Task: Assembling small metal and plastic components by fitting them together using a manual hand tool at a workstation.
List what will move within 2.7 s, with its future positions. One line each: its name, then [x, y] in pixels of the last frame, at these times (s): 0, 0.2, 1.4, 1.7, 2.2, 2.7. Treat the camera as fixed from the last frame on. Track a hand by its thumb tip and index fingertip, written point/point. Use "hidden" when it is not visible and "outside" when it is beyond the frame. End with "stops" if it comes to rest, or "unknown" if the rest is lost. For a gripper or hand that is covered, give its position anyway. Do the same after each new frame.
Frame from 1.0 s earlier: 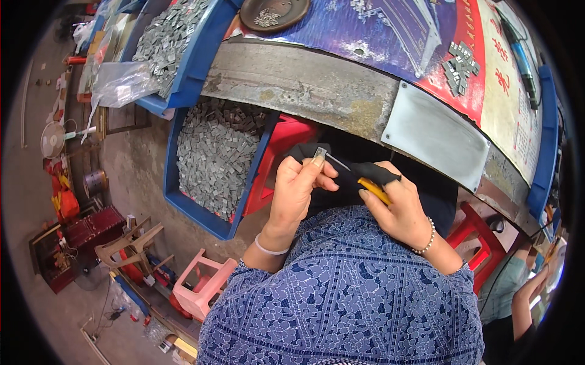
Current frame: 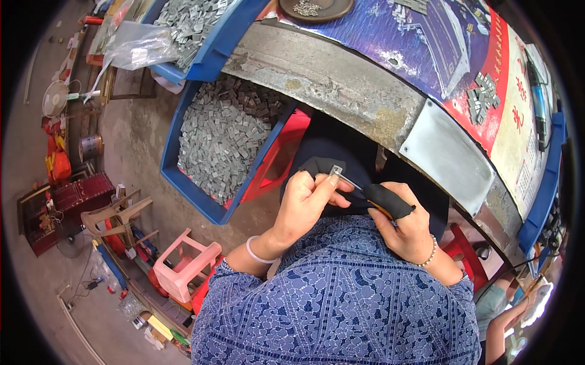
yellow-handled screwdriver: [373, 200] [371, 199] [372, 197] [371, 193] [369, 193] [365, 186]
left hand: [335, 176]/[345, 181] [333, 176]/[343, 182] [332, 177]/[336, 168] [334, 173]/[340, 174] [332, 175]/[337, 179] [330, 170]/[332, 176]
right hand: [374, 212]/[374, 191] [372, 212]/[372, 191] [371, 209]/[374, 186] [371, 207]/[373, 188] [366, 201]/[367, 185] [363, 185]/[357, 180]

